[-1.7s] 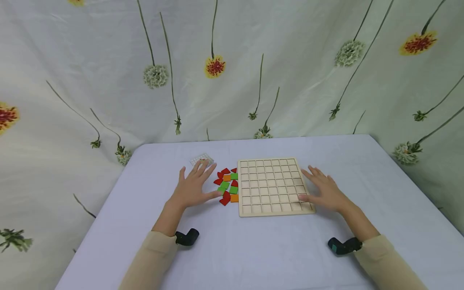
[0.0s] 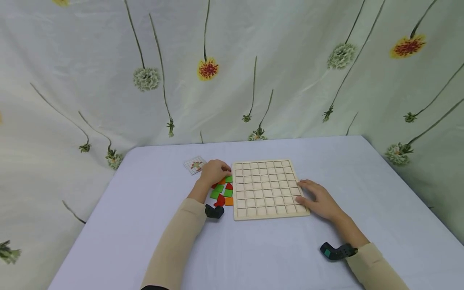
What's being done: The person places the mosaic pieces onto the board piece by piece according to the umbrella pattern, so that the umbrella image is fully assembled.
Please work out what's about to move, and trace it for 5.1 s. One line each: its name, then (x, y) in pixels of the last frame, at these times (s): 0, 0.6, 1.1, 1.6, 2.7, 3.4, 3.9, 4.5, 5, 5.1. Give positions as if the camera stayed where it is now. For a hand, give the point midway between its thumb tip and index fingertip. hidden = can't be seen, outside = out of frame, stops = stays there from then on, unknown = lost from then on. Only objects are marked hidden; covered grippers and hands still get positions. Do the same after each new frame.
left hand: (222, 171) (223, 172) (222, 172) (229, 164) (246, 161) (253, 162) stops

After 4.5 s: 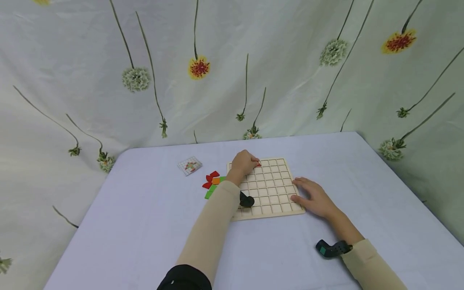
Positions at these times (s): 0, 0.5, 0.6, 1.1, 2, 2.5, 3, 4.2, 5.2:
red quarter-circle mosaic piece: (215, 174) (215, 174) (215, 174) (215, 174) (215, 174) (215, 174) (215, 173) (230, 169) (244, 169)
left hand: (249, 162) (247, 162) (248, 161) (238, 158) (210, 166) (207, 172) (209, 174) (223, 166) (238, 165)

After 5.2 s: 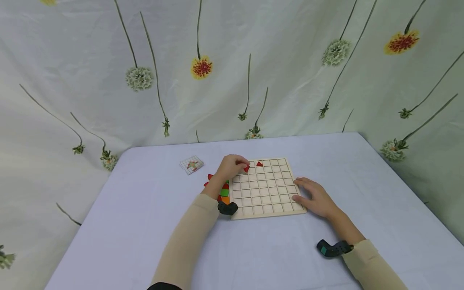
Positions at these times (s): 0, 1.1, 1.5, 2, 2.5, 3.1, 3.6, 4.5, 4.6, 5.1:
left hand: (239, 164) (244, 165) (246, 166) (248, 167) (247, 167) (246, 167) (234, 166) (218, 175) stops

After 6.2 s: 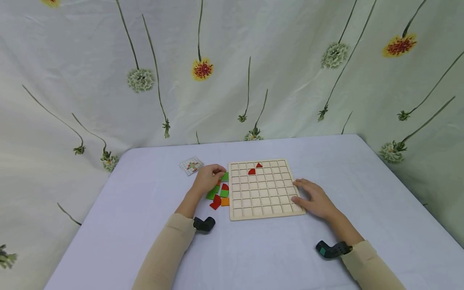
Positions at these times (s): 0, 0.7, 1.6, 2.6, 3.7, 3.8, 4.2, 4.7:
green square mosaic piece: (225, 176) (237, 173) (253, 173) (260, 170) stops
left hand: (216, 172) (229, 169) (245, 169) (252, 166) (251, 168) (250, 168) (250, 168) (236, 165)

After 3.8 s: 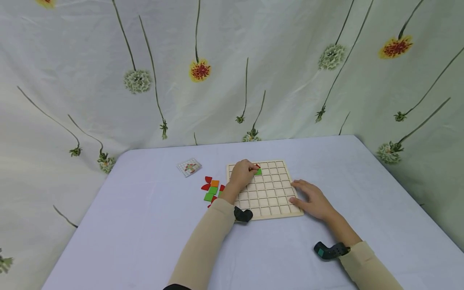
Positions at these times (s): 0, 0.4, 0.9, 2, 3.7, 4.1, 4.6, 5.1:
red quarter-circle mosaic piece: (208, 180) (208, 180) (208, 180) (208, 180) (228, 172) (236, 171) (245, 170) (253, 169)
left hand: (248, 169) (248, 169) (234, 167) (202, 176) (218, 171) (226, 170) (236, 169) (244, 168)

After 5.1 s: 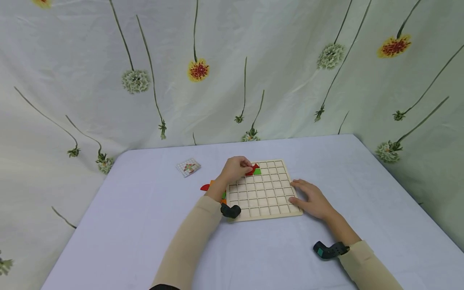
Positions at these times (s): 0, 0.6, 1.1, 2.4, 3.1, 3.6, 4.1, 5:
red quarter-circle mosaic piece: (252, 169) (259, 169) (263, 169) stops
left hand: (243, 168) (251, 166) (255, 165) (257, 168) (255, 168) (245, 168) (233, 171) (198, 180)

